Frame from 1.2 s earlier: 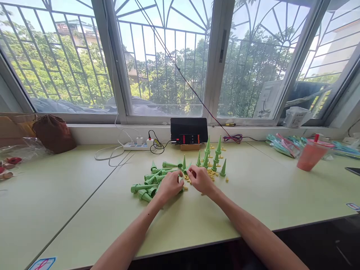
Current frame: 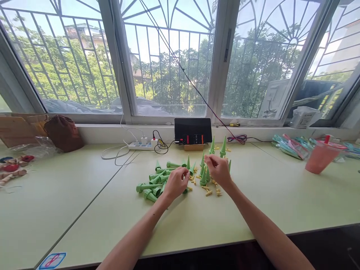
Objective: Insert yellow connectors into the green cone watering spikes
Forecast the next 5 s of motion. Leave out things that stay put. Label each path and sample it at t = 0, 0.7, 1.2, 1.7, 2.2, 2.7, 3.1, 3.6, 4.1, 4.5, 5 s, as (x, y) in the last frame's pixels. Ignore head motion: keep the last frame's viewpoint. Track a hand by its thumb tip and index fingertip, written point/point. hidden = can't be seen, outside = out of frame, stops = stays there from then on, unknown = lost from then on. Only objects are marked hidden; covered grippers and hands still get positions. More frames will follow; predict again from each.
green cone watering spike: hidden hidden hidden hidden hidden hidden (185, 183) (182, 171) (181, 168) stops
small yellow connector: (219, 194) (218, 192) (216, 188) (211, 181) (189, 175) (190, 177) (190, 176) (194, 170) (194, 170) (190, 172) (190, 173)
left hand: (189, 173)/(189, 177) (188, 172)/(188, 177) (188, 172)/(188, 177) (188, 172)/(188, 177) (186, 173)/(187, 177) (189, 180)/(190, 180) (191, 181)/(191, 184) (187, 169)/(188, 169) stops
right hand: (206, 157)/(209, 167) (222, 194)/(218, 192) (223, 191)/(218, 191) (215, 184)/(216, 185) (192, 177)/(192, 181) (192, 176)/(190, 179) (192, 175)/(192, 177) (193, 170)/(192, 171) (194, 170)/(193, 171) (192, 172)/(192, 173) (190, 173)/(190, 174)

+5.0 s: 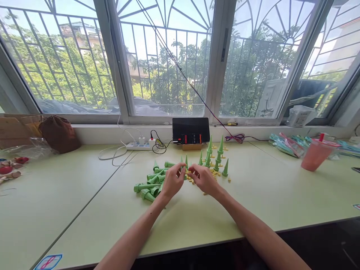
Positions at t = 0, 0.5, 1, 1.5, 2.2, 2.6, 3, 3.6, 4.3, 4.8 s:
right hand: (189, 173)/(188, 174) (189, 173)/(189, 174) (189, 172)/(192, 178) (189, 173)/(191, 178) (190, 173)/(194, 180) (189, 174)/(191, 177) stops

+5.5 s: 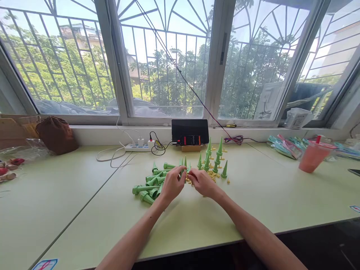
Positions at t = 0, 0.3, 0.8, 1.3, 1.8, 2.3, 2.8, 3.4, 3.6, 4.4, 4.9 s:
green cone watering spike: (182, 169) (182, 169) (182, 170) (182, 170) (182, 169) (182, 169) (182, 169) (173, 162) (174, 161) (175, 165) (172, 166)
small yellow connector: (187, 175) (187, 176) (188, 176) (187, 175) (187, 175) (188, 174) (188, 174) (182, 164) (181, 164) (178, 165) (176, 165)
left hand: (185, 172)/(188, 170) (185, 172)/(188, 169) (187, 172)/(189, 172) (188, 172)/(187, 176) (187, 170)/(186, 175) (188, 171)/(187, 176) (187, 172)/(187, 175) (181, 165)/(182, 163) (180, 165)/(181, 160) (177, 164)/(176, 166) (175, 165)/(176, 164)
right hand: (189, 175)/(191, 181) (188, 176)/(190, 180) (189, 176)/(191, 180) (188, 175)/(192, 181) (188, 175)/(191, 181) (189, 175)/(192, 183) (188, 174)/(193, 184) (190, 174)/(192, 181) (188, 177)/(190, 183) (183, 187)/(186, 192) (183, 188)/(187, 192)

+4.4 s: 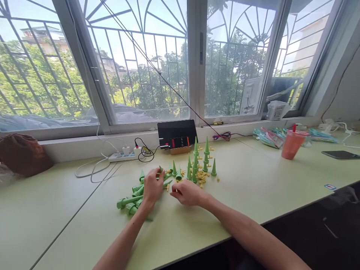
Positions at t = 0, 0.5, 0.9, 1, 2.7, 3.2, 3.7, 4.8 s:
green cone watering spike: (163, 172) (160, 173) (165, 175) (165, 175) (170, 171) stops

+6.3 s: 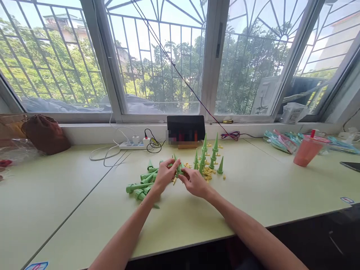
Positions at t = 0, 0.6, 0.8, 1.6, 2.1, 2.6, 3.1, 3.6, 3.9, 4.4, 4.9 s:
green cone watering spike: (177, 165) (169, 158) (170, 158) (173, 160) (174, 160) (175, 161) (172, 159) (175, 162) stops
small yellow connector: hidden hidden hidden (182, 182) (182, 182) (182, 179) (180, 177) (181, 169) (182, 167) stops
left hand: (181, 161)/(179, 166) (174, 156)/(169, 165) (175, 157)/(170, 166) (178, 159)/(172, 168) (178, 159)/(173, 168) (179, 160)/(173, 169) (175, 158)/(173, 167) (180, 161)/(177, 167) (182, 162)/(177, 170) stops
right hand: (180, 176)/(181, 179) (179, 184)/(174, 181) (180, 187)/(171, 183) (183, 184)/(178, 181) (184, 184)/(178, 180) (186, 184)/(179, 183) (183, 180)/(178, 182) (183, 171)/(179, 173) (185, 168)/(181, 169) stops

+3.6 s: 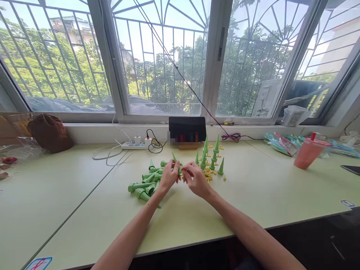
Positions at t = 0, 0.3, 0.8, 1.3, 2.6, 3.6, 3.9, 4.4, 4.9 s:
right hand: (185, 171)/(180, 173) (187, 169)/(183, 169) (188, 167)/(185, 167) (187, 168)/(184, 169) (186, 171)/(182, 170) (185, 173)/(184, 178) (184, 173)/(185, 179) stops

